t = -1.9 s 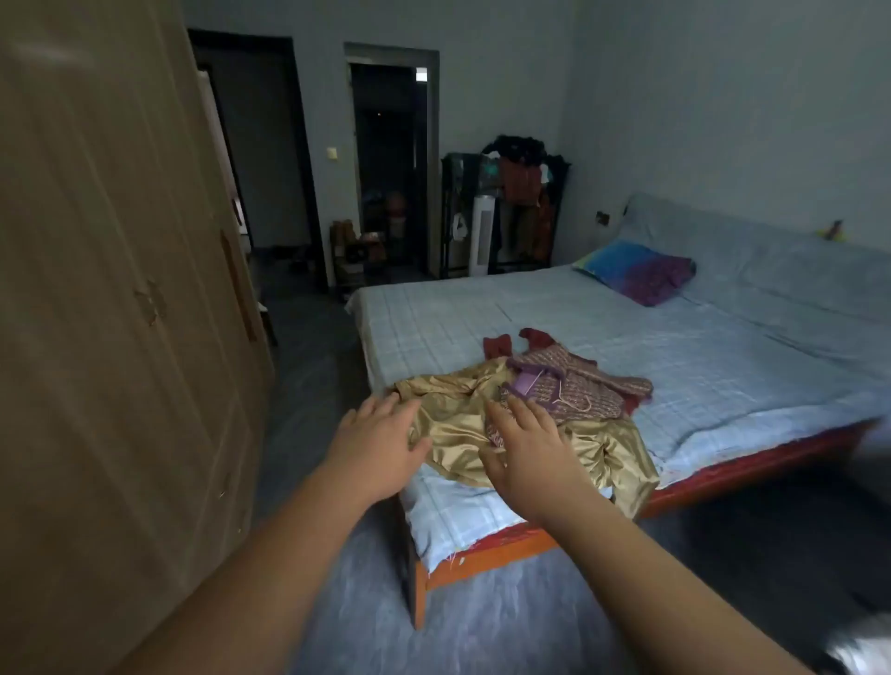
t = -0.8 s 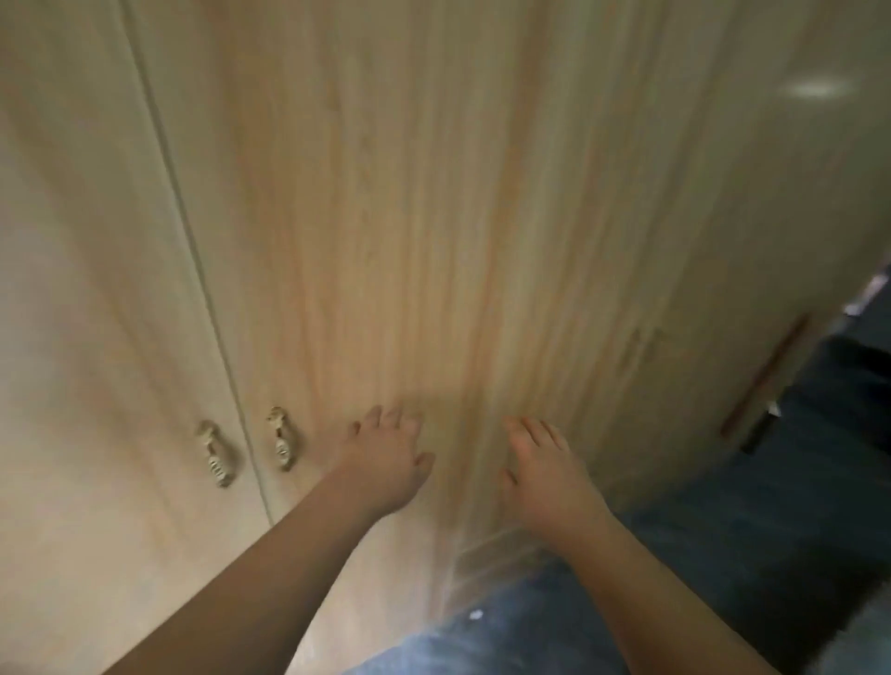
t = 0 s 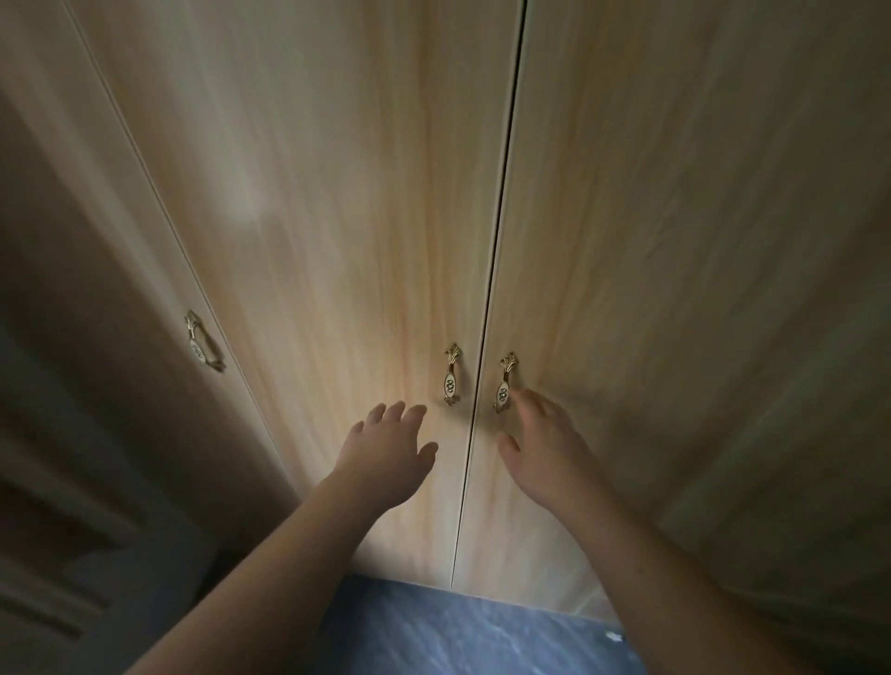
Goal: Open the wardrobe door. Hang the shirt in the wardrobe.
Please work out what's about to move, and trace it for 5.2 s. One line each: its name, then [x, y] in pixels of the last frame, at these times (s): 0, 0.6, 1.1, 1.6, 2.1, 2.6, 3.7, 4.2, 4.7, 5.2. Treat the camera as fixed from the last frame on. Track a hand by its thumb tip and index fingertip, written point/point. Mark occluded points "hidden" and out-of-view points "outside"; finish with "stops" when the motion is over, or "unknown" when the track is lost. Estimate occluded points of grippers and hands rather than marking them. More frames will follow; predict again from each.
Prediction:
right-hinged wooden wardrobe door: [620, 306] [620, 328] [772, 467] outside [867, 539] stops
left-hinged wooden wardrobe door: [341, 278] [341, 278] [341, 278] [341, 278] [341, 278] [335, 273] outside outside stops
left hand: [433, 438]/[422, 401] [442, 490]/[442, 459] outside outside [513, 578]/[519, 533] [457, 388]/[451, 366] outside/[33, 664] outside unknown
right hand: [501, 433]/[511, 383] [480, 423]/[497, 408] outside outside [602, 634]/[627, 555] [508, 453]/[534, 407] outside outside unknown

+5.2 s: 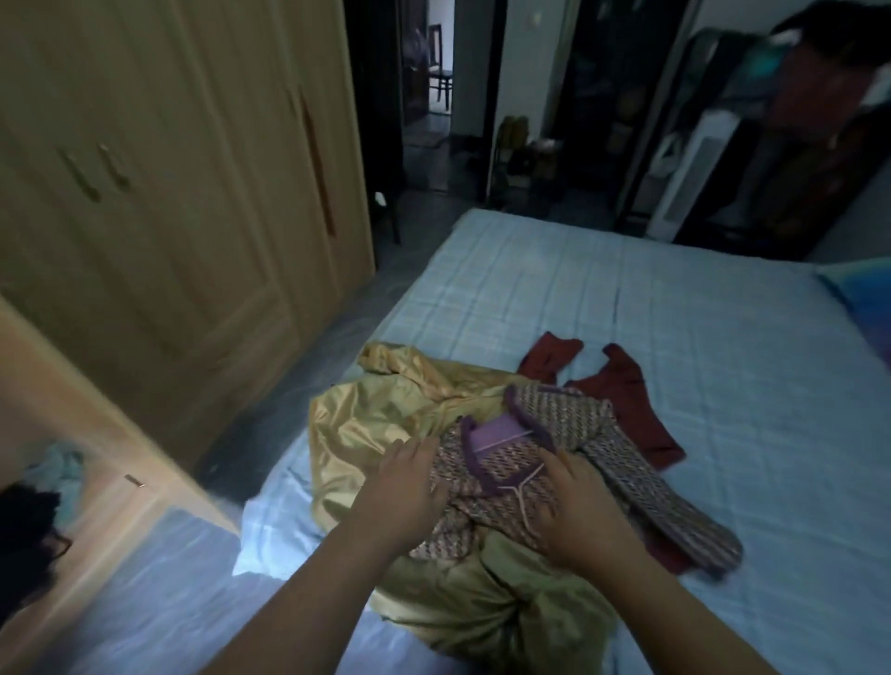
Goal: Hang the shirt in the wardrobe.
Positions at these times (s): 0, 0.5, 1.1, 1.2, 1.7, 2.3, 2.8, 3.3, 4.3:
purple-trimmed tweed shirt on hanger: [543, 466] [543, 466] [535, 450] [535, 451] [528, 447] [556, 468] [570, 419] outside outside
left hand: [448, 476]/[435, 430] [529, 468]/[517, 442] [484, 486]/[487, 474] [482, 489]/[486, 477] [461, 452]/[458, 441] [488, 420]/[480, 416] [409, 299]/[391, 300] unknown
right hand: [539, 500]/[544, 447] [606, 465]/[596, 434] [561, 460]/[553, 446] [557, 461]/[550, 447] [550, 442]/[553, 434] [589, 405]/[592, 402] [567, 253]/[571, 246] outside outside

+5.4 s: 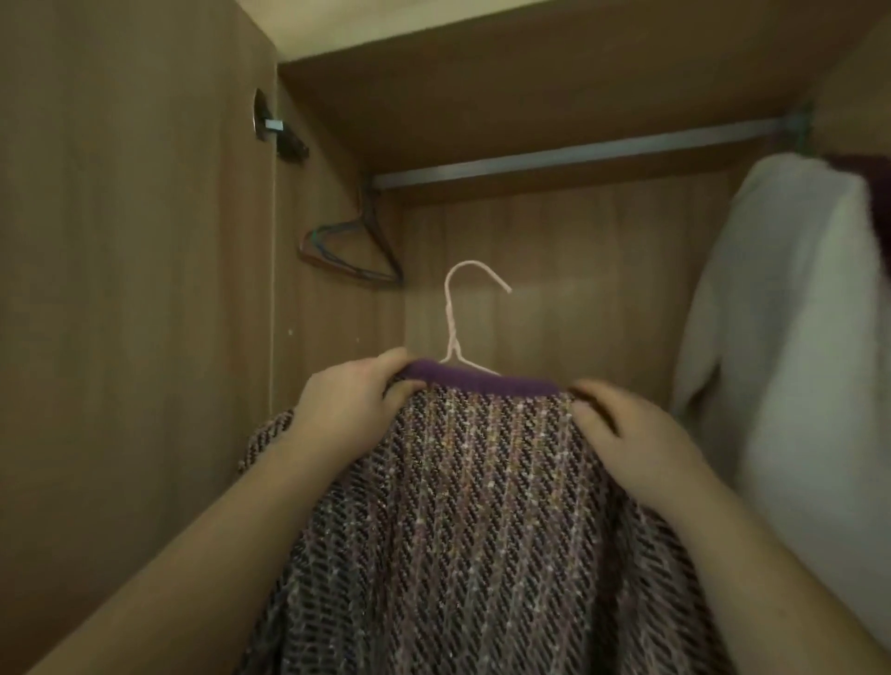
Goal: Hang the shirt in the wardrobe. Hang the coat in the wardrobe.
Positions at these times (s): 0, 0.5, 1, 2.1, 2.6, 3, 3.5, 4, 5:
purple-trimmed tweed shirt on hanger: [480, 529] [430, 460] [390, 403] [366, 308] [366, 344] [361, 397] [361, 397] hidden hidden
left hand: [421, 376]/[413, 370] [436, 332]/[405, 329] [432, 280]/[408, 285] [363, 221]/[358, 227] [385, 295]/[384, 259] [399, 427]/[401, 379] outside unknown
right hand: [576, 404]/[570, 397] [543, 340]/[554, 352] [508, 312]/[508, 322] [365, 261]/[371, 236] [392, 317]/[401, 288] [439, 430]/[443, 393] outside unknown

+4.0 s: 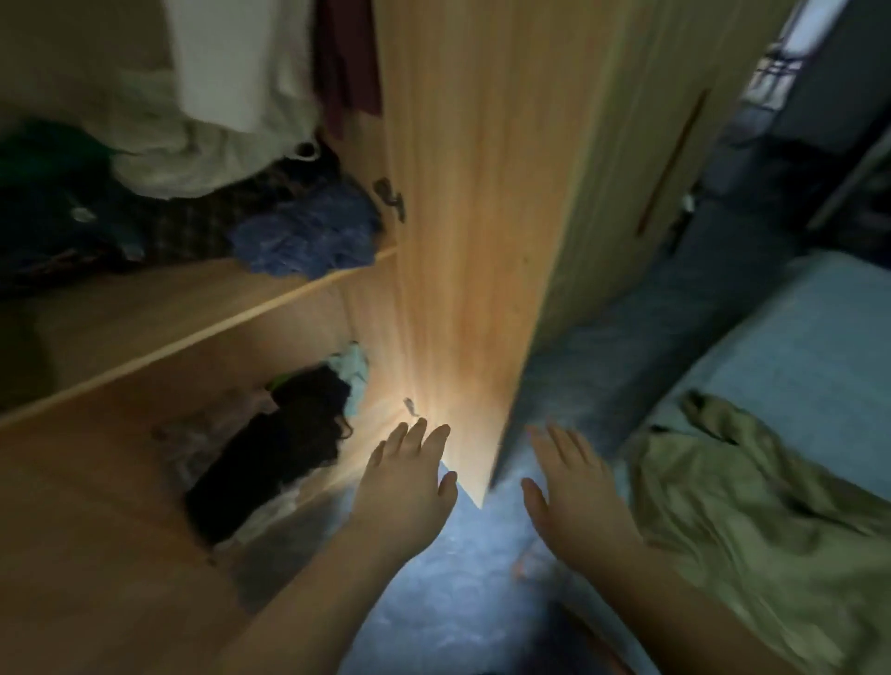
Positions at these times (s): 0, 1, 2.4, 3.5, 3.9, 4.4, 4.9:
gold satin coat on hanger: [773, 536] [773, 536] outside [779, 672] [780, 657] [738, 631] [716, 632]
left hand: [453, 464]/[445, 415] outside outside outside outside outside outside
right hand: [525, 480]/[531, 429] outside outside outside outside outside outside

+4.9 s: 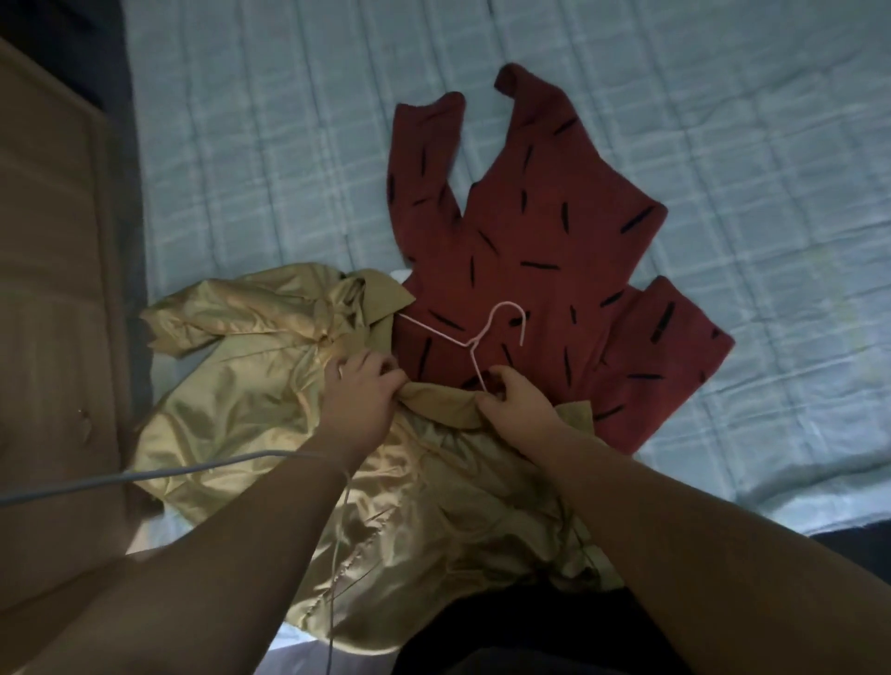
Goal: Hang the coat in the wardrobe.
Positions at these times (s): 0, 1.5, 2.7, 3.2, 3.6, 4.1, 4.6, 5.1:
left hand: [390, 396]/[398, 387] [421, 357]/[435, 336] unknown
right hand: [475, 397]/[487, 371] [500, 360]/[479, 374] unknown

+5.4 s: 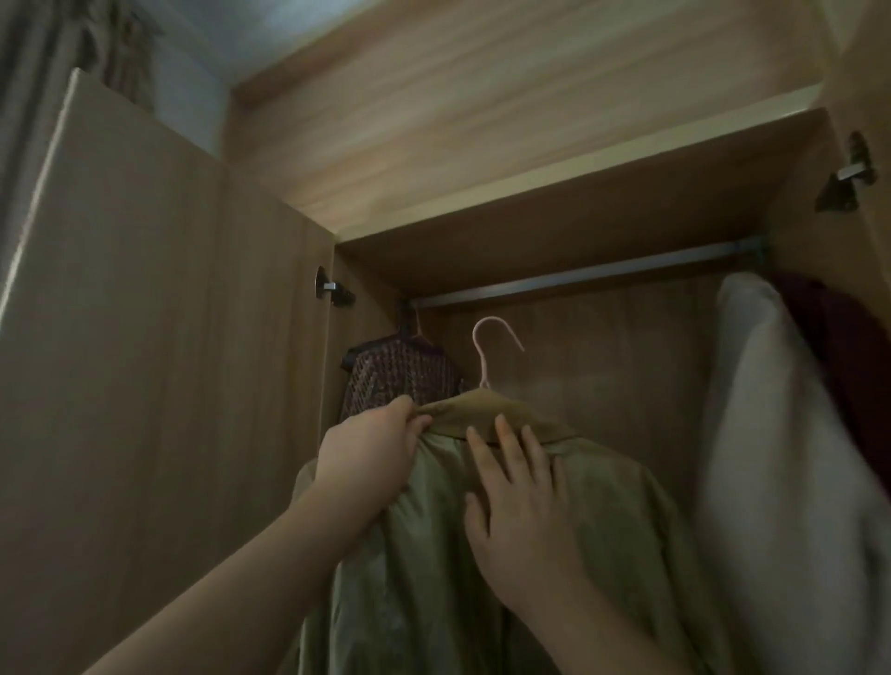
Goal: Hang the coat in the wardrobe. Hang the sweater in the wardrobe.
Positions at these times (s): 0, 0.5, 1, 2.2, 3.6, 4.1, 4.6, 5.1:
gold satin coat on hanger: [480, 550] [442, 440] [429, 385] [418, 486] hidden hidden hidden hidden
left hand: [427, 410]/[410, 428] [413, 358]/[403, 368] [412, 323]/[404, 332] [446, 536]/[454, 504] unknown
right hand: [470, 489]/[475, 425] [438, 407]/[442, 370] [425, 357]/[427, 332] [481, 531]/[486, 493] unknown

